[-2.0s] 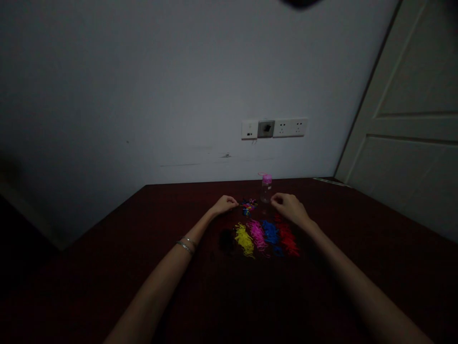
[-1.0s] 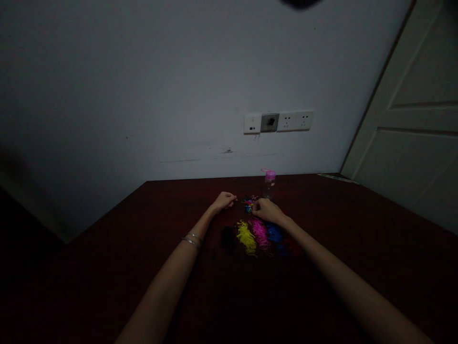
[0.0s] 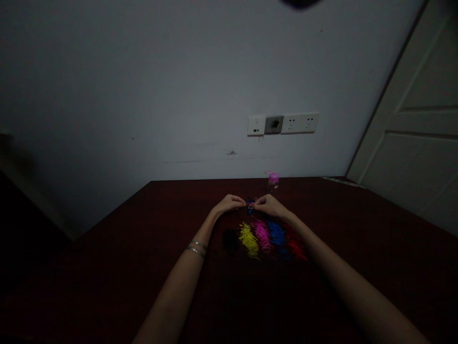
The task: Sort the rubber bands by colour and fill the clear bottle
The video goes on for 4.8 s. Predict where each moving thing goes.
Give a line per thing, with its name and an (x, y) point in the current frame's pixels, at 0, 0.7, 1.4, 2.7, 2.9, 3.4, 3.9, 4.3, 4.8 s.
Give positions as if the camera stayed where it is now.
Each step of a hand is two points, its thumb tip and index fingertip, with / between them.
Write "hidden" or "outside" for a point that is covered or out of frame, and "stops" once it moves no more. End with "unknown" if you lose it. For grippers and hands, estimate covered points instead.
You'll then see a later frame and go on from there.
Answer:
red rubber band: (253, 205) (253, 205) (279, 222) hidden hidden hidden hidden hidden hidden
yellow rubber band: hidden hidden hidden hidden hidden (253, 212) (253, 211) (238, 225) (238, 226)
left hand: (246, 205)/(246, 206) (252, 207)/(252, 209) (249, 206)/(247, 209) (253, 212)/(249, 213) (254, 217)/(250, 215) (251, 214)/(251, 216) (249, 212)/(251, 215) (235, 226)/(237, 225) (235, 228)/(237, 228)
right hand: (254, 207)/(254, 211) (254, 206)/(256, 211) (281, 224)/(280, 225) (285, 201)/(288, 208) stops

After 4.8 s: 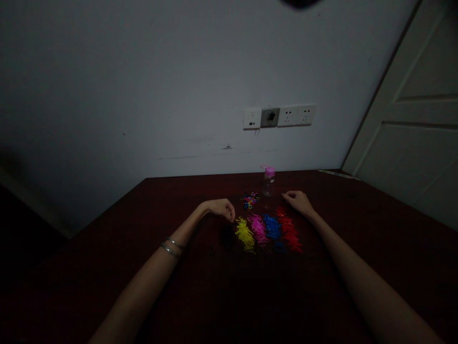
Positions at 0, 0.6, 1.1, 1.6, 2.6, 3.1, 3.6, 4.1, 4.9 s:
yellow rubber band: hidden hidden hidden hidden (249, 205) (249, 202) (241, 218) hidden hidden
left hand: (232, 222)/(233, 222) (225, 213)/(225, 213) (224, 193)/(226, 190) (222, 193)/(225, 193) (223, 193)/(226, 192) (222, 192)/(225, 192) (222, 192)/(225, 192) (226, 194)/(227, 194) (242, 206)/(246, 204)
right hand: (283, 194)/(284, 201) (282, 195)/(283, 201) (252, 204)/(252, 205) (254, 210)/(251, 209) (252, 207)/(251, 207) (251, 203)/(251, 203) (242, 217)/(242, 220) (263, 195)/(265, 201) (276, 194)/(276, 200)

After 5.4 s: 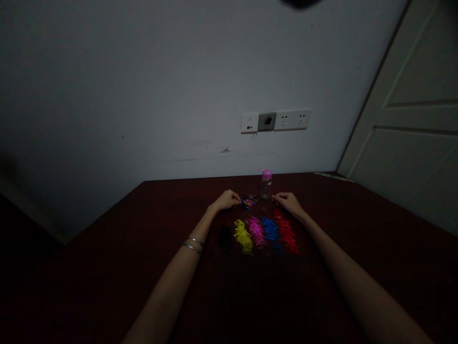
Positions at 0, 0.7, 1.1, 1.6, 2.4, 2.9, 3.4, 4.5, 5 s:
blue rubber band: hidden (237, 199) (246, 202) (268, 216) hidden hidden hidden hidden hidden
blue rubber band: hidden hidden hidden hidden hidden hidden (245, 202) (265, 208) hidden
left hand: (240, 203)/(241, 204) (233, 199)/(237, 200) (244, 201)/(248, 202) (263, 216)/(269, 216) (228, 192)/(231, 189) (219, 194)/(222, 192) (218, 194)/(222, 192) (219, 194)/(223, 193) (230, 199)/(231, 199)
right hand: (273, 196)/(273, 202) (273, 197)/(273, 203) (272, 196)/(273, 203) (272, 196)/(273, 203) (273, 195)/(272, 200) (252, 208)/(252, 207) (254, 209)/(246, 203) (273, 210)/(263, 203) (270, 200)/(266, 199)

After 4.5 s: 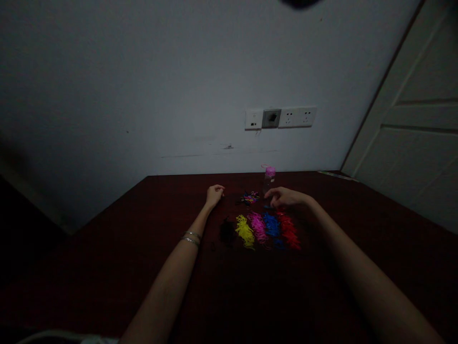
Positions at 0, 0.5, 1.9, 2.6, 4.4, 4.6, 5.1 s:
left hand: (221, 191)/(225, 189) (232, 195)/(233, 196) (229, 206)/(232, 207) (232, 207)/(233, 207) (220, 190)/(223, 187) stops
right hand: (275, 207)/(265, 200) (272, 197)/(268, 196) (281, 196)/(278, 196) (280, 194)/(277, 194) (251, 208)/(250, 210) (251, 208)/(251, 210) (256, 204)/(255, 207)

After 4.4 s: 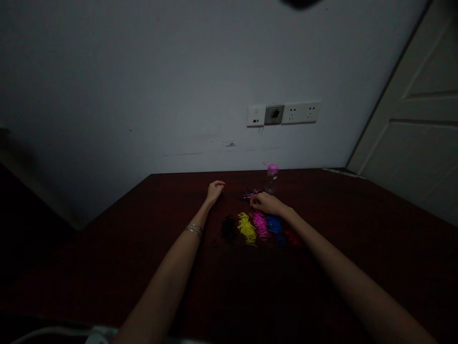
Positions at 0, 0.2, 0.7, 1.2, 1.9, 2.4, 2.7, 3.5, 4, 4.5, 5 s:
pink rubber band: (251, 203) (251, 202) (257, 202) (259, 209) hidden hidden hidden hidden hidden hidden hidden
black rubber band: hidden hidden hidden hidden hidden hidden (240, 197) (233, 195) (226, 214) hidden hidden
left hand: (222, 188)/(225, 185) (222, 188)/(225, 185) (222, 187)/(225, 185) (223, 187)/(226, 185) (231, 192)/(232, 191) (238, 201)/(240, 196) (239, 200)/(241, 199) (232, 195)/(234, 196) (225, 213)/(225, 213) (226, 189)/(228, 191) (224, 184)/(226, 187)
right hand: (253, 205)/(252, 207) (253, 205)/(253, 207) (258, 201)/(257, 204) (262, 208)/(261, 211) (276, 188)/(275, 189) (293, 188)/(292, 188) (292, 188)/(292, 189) (292, 188)/(292, 189) (291, 189)/(290, 189) (288, 189)/(287, 190) (260, 199)/(260, 199)

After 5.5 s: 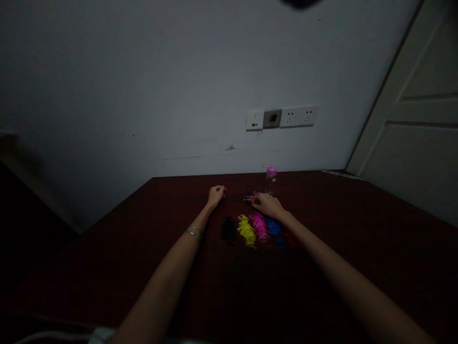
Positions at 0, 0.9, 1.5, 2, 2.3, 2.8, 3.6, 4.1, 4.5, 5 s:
black rubber band: hidden (251, 205) (234, 218) hidden hidden hidden hidden hidden hidden hidden
pink rubber band: hidden hidden hidden hidden hidden hidden (260, 198) (261, 198) (258, 208) hidden
left hand: (223, 186)/(226, 191) (224, 189)/(227, 192) (224, 190)/(227, 192) (224, 190)/(227, 191) (224, 191)/(227, 191) (223, 192)/(227, 191) (225, 191)/(227, 191) (225, 191)/(228, 191) (225, 191)/(228, 191) (235, 195)/(236, 195)
right hand: (253, 204)/(254, 206) (254, 205)/(252, 207) (240, 218)/(236, 220) (255, 200)/(253, 202) (261, 204)/(260, 205) (260, 202)/(258, 201) (260, 201)/(260, 202) (262, 199)/(263, 203) (261, 208)/(260, 209) (275, 191)/(278, 198)

